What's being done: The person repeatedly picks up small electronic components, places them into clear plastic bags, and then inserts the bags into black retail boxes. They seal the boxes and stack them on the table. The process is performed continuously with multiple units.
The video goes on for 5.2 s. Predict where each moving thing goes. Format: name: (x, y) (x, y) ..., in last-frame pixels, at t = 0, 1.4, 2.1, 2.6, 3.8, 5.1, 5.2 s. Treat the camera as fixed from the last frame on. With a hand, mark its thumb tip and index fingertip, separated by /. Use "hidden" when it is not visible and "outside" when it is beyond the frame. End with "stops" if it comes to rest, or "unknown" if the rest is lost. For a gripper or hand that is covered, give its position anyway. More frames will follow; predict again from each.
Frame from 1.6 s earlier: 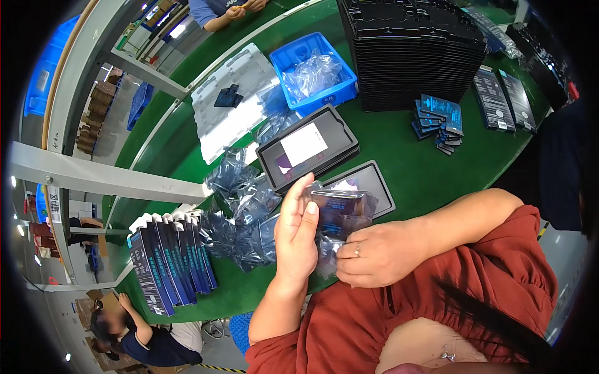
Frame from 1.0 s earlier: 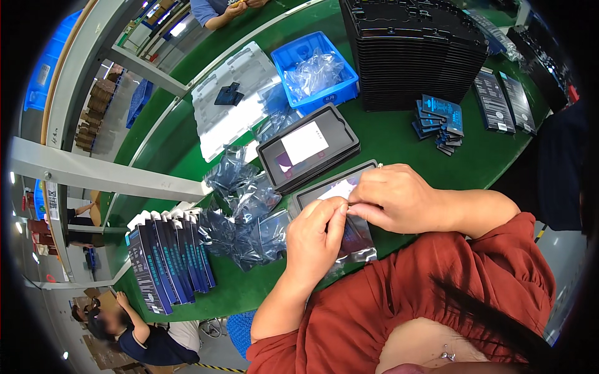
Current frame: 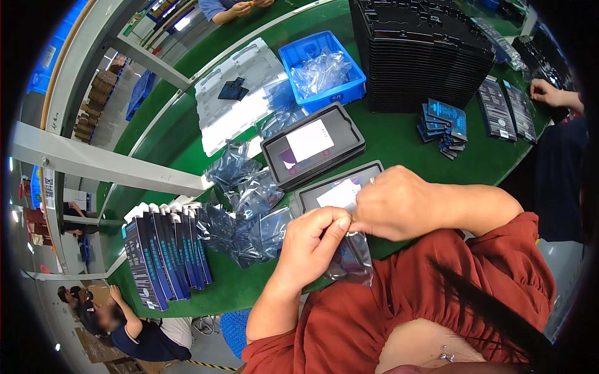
translucent antistatic bag: (351, 257) (319, 229) (332, 229) (335, 231) (170, 274) hidden hidden
black and blue SSD: (348, 252) (317, 225) (332, 223) (350, 208) (441, 108) stops
black retail box: (497, 109) (497, 109) (497, 109) (497, 109) (497, 109) (323, 187) (343, 218)
left hand: (347, 221)/(347, 221) (291, 193)/(299, 193) (313, 201)/(320, 202) (313, 204)/(318, 205) (136, 240)/(137, 224) (312, 210)/(298, 171) (319, 221)/(312, 189)
right hand: (358, 228)/(373, 217) (318, 157)/(309, 149) (349, 221)/(343, 213) (360, 204)/(365, 200) (476, 128)/(477, 119) (380, 240)/(377, 206) (391, 220)/(386, 205)

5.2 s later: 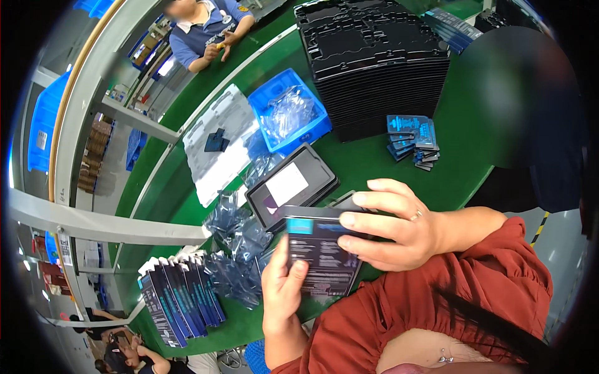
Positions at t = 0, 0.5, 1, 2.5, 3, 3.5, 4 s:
black retail box: (323, 252) (336, 278) (348, 294) (157, 308) stops
black plastic insert tray: hidden hidden hidden (323, 236) (280, 208) (281, 193) (283, 193)
translucent antistatic bag: hidden hidden hidden (322, 234) (277, 204) (275, 187) (277, 186)
black and blue SSD: hidden hidden hidden (318, 238) (275, 210) (275, 196) (277, 195)
left hand: (301, 258)/(294, 229) (311, 274)/(317, 250) (332, 284)/(333, 260) (136, 304)/(137, 299) (175, 304)/(161, 291) (270, 226)/(259, 210) (278, 228)/(258, 213)
right hand: (362, 250)/(352, 239) (375, 262)/(362, 262) (394, 293)/(382, 280) (362, 245)/(333, 222) (324, 213)/(289, 192) (317, 198)/(290, 179) (301, 165)/(286, 157)

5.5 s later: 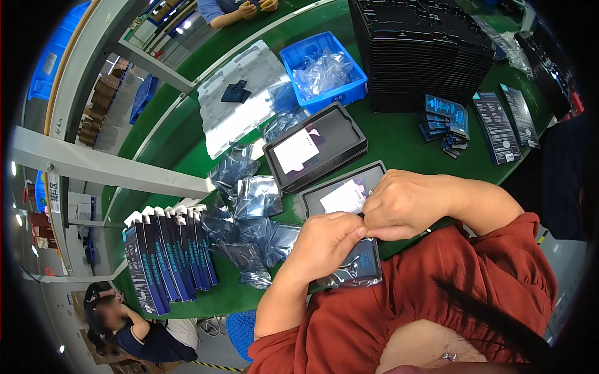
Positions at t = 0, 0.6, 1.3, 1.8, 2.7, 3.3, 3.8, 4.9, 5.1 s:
translucent antistatic bag: (354, 262) (322, 248) (332, 220) (351, 217) (342, 198) (346, 224) (195, 240) hidden hidden
black and blue SSD: (354, 260) (320, 241) (333, 215) (351, 213) (356, 199) (401, 145) (445, 102) stops
black retail box with white sticker: (497, 128) (497, 128) (497, 128) (497, 128) (497, 128) (497, 128) (497, 128) (490, 119) (500, 111)
left hand: (363, 229)/(359, 229) (312, 199)/(319, 208) (297, 194)/(304, 187) (345, 209)/(340, 185) (351, 218)/(350, 219) (321, 206)/(314, 189) (160, 253)/(138, 233) (189, 208)/(176, 196) (211, 228)/(190, 211)
right hand: (372, 235)/(385, 223) (396, 300)/(413, 286) (323, 127)/(310, 106) (338, 187)/(353, 204) (350, 210)/(350, 203) (412, 135)/(407, 141) (461, 100)/(460, 89) (480, 148)/(503, 123) (493, 134)/(510, 116)

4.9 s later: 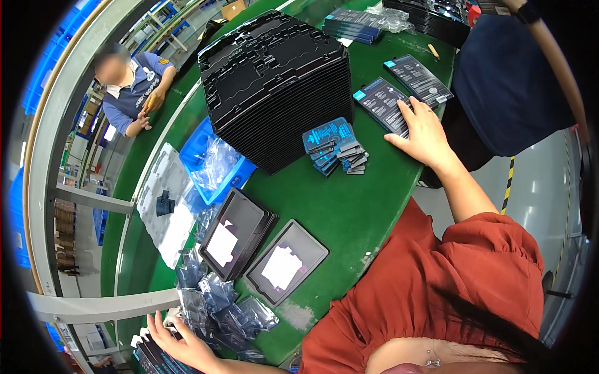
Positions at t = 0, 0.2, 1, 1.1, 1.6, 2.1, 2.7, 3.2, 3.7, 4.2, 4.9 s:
black retail box with white sticker: (386, 107) (388, 94) (384, 118) stops
black retail box: (418, 80) (418, 80) (418, 80) (410, 75) (365, 101) (237, 282) (304, 317) (315, 324) (319, 327) (326, 330) (332, 327)
left hand: (170, 320)/(156, 314) (186, 333)/(167, 326) (276, 297)/(262, 283) (276, 296)/(264, 282) (290, 296)/(274, 276) (237, 301)/(217, 274) (278, 302)/(284, 287) (293, 305)/(299, 295) (301, 304)/(305, 297) (322, 309)/(313, 293) (350, 347)/(318, 292)
right hand: (390, 139)/(402, 99) (394, 121)/(404, 89) (401, 97)/(413, 73) (409, 97)/(423, 74) (374, 168)/(389, 102) (318, 285)/(292, 274) (341, 298)/(322, 300) (348, 307)/(338, 309) (352, 311)/(340, 312) (362, 313)/(351, 307) (361, 313)/(350, 303)

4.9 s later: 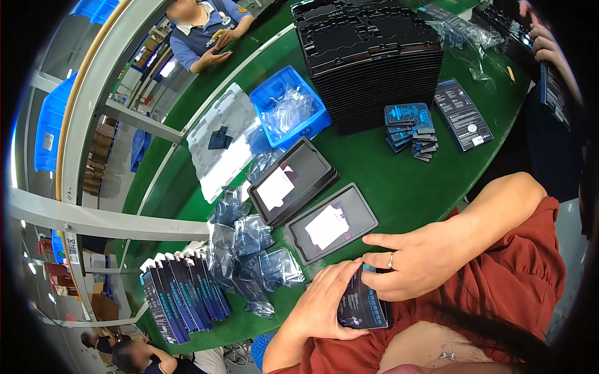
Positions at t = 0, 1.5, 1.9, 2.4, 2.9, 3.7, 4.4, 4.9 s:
black retail box: (360, 299) (343, 282) (341, 281) (323, 282) (287, 273) (155, 303) stops
black plastic insert tray: hidden hidden hidden (359, 241) (333, 230) (321, 221) (319, 225) (323, 230)
translucent antistatic bag: hidden hidden hidden (345, 253) (330, 231) (324, 219) (317, 225) (323, 229)
black and blue SSD: hidden hidden hidden hidden (331, 234) (323, 222) (318, 227) (319, 231)
left hand: (364, 327)/(360, 260) (357, 310)/(317, 248) (358, 305)/(317, 247) (333, 307)/(290, 250) (306, 299)/(251, 246) (149, 288)/(118, 284) (310, 254)/(260, 217) (316, 257)/(290, 232)
right hand: (393, 292)/(386, 279) (384, 292)/(363, 287) (380, 276)/(366, 272) (410, 242)/(397, 223) (389, 230)/(338, 204) (375, 225)/(331, 194) (360, 232)/(322, 209) (364, 244)/(330, 217)

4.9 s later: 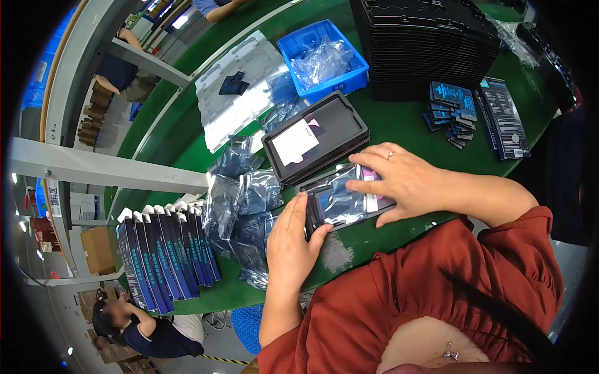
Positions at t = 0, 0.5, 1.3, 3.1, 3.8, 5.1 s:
translucent antistatic bag: (341, 197) (343, 198) (333, 223) (312, 238) (324, 221) (233, 208)
black and blue SSD: (337, 198) (339, 199) (325, 216) (309, 234) (324, 214) (453, 98)
left hand: (327, 227)/(305, 194) (330, 228)/(313, 196) (318, 230)/(321, 217) (274, 195)/(286, 201) (302, 197)/(302, 191) (209, 201)/(198, 188)
right hand: (381, 221)/(352, 184) (376, 220)/(350, 185) (371, 274)/(376, 264) (397, 273)/(404, 259) (343, 198)/(340, 192) (470, 90)/(463, 75)

